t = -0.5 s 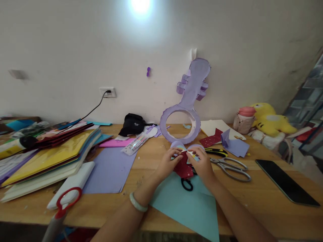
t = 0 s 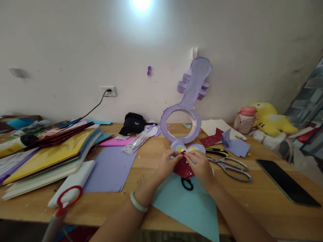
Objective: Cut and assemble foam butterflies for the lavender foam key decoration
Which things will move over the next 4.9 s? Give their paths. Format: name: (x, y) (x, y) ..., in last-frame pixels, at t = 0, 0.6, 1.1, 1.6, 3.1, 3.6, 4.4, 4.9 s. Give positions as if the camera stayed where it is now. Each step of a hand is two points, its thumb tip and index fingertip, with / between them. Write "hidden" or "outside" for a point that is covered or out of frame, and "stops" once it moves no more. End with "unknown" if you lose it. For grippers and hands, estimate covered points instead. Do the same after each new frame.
red glitter foam piece: (184, 167) (183, 170) (182, 172) (181, 165) (180, 169) stops
right hand: (186, 154)/(181, 155) (185, 155)/(183, 160) (184, 155)/(184, 161) (183, 154)/(184, 161) (183, 154)/(182, 159) (183, 157)/(183, 163) (183, 155)/(185, 161) (184, 154)/(186, 160)

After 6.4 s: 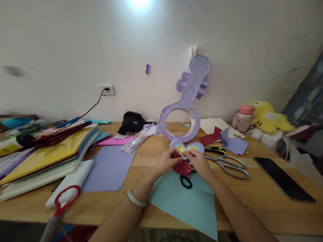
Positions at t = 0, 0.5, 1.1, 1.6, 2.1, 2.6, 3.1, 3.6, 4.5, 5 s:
red glitter foam piece: (182, 165) (180, 157) (181, 153) (177, 154) (181, 146) (175, 149) (179, 148) (178, 150) (180, 156) (180, 156)
left hand: (183, 158)/(178, 158) (178, 150)/(171, 153) (185, 156)/(177, 147) (178, 153)/(171, 144) (178, 148)/(168, 142) (178, 151)/(173, 146) (174, 150)/(172, 143) (178, 149)/(172, 142) (178, 151)/(174, 151) (177, 152)/(174, 152)
right hand: (184, 151)/(183, 154) (180, 154)/(182, 149) (185, 151)/(190, 147) (184, 151)/(183, 150) (190, 147)/(191, 150) (183, 153)/(185, 157) (187, 147)/(188, 151) (189, 147)/(189, 150) (185, 151)/(185, 154) (185, 151)/(184, 153)

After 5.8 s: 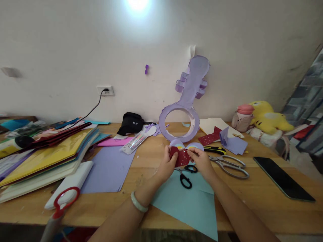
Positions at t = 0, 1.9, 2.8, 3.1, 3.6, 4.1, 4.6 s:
red glitter foam piece: (180, 157) (176, 154) (180, 152) (178, 151) (182, 158) (185, 164) (185, 165)
right hand: (186, 150)/(186, 152) (182, 154)/(185, 154) (185, 149)/(187, 151) (183, 151)/(184, 152) (191, 154)/(186, 151) (184, 155)/(182, 155) (183, 156)/(181, 157)

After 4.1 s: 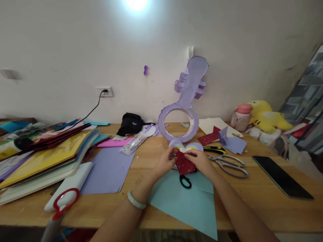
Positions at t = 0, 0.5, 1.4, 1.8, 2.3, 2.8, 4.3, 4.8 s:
red glitter foam piece: (185, 163) (185, 165) (184, 170) (184, 170) (185, 171) (185, 170) (185, 172) (181, 173)
left hand: (177, 159)/(180, 152) (179, 155)/(180, 154) (179, 155)/(180, 158) (180, 156)/(179, 159) (183, 156)/(179, 160) (183, 155)/(180, 159) (181, 159)/(181, 161) (183, 160)/(181, 162)
right hand: (183, 155)/(181, 155) (183, 156)/(180, 157) (182, 159)/(182, 166) (181, 158)/(182, 164) (180, 159)/(182, 162) (180, 159)/(183, 162) (185, 162)/(184, 165) (181, 160)/(185, 166)

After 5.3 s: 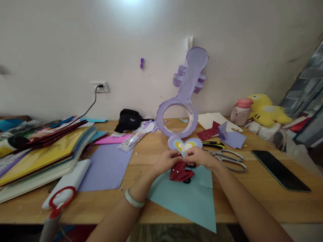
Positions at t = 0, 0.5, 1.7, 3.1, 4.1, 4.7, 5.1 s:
red glitter foam piece: (180, 172) (180, 171) (178, 154) (174, 146) (172, 147) (175, 150) (175, 149)
left hand: (183, 158)/(181, 162) (182, 155)/(180, 160) (172, 141)/(179, 150) (177, 150)/(173, 142) (174, 145)/(173, 141) (176, 145)/(174, 147) (178, 145)/(174, 147)
right hand: (183, 161)/(187, 163) (184, 161)/(187, 162) (183, 146)/(182, 149) (180, 150)/(184, 154) (179, 151)/(180, 153) (184, 142)/(185, 144) (182, 146)/(184, 143)

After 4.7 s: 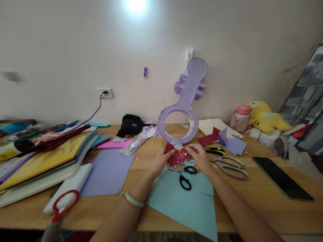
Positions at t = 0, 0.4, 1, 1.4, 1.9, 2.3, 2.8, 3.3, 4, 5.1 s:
red glitter foam piece: (176, 155) (175, 154) (174, 154) (179, 168) (175, 180) (175, 180) (176, 184) (175, 182) (174, 183) (176, 171)
left hand: (177, 150)/(175, 153) (178, 151)/(174, 153) (177, 151)/(172, 150) (171, 149)/(172, 151) (177, 169)/(179, 167) (177, 169)/(178, 169) (177, 172)/(179, 174) unknown
right hand: (185, 147)/(185, 150) (183, 151)/(185, 148) (183, 150)/(182, 151) (183, 154)/(183, 155) (182, 166)/(180, 166) (180, 166)/(181, 169) (180, 171)/(185, 173) (180, 169)/(184, 172) (179, 169)/(184, 173) (180, 155)/(179, 160)

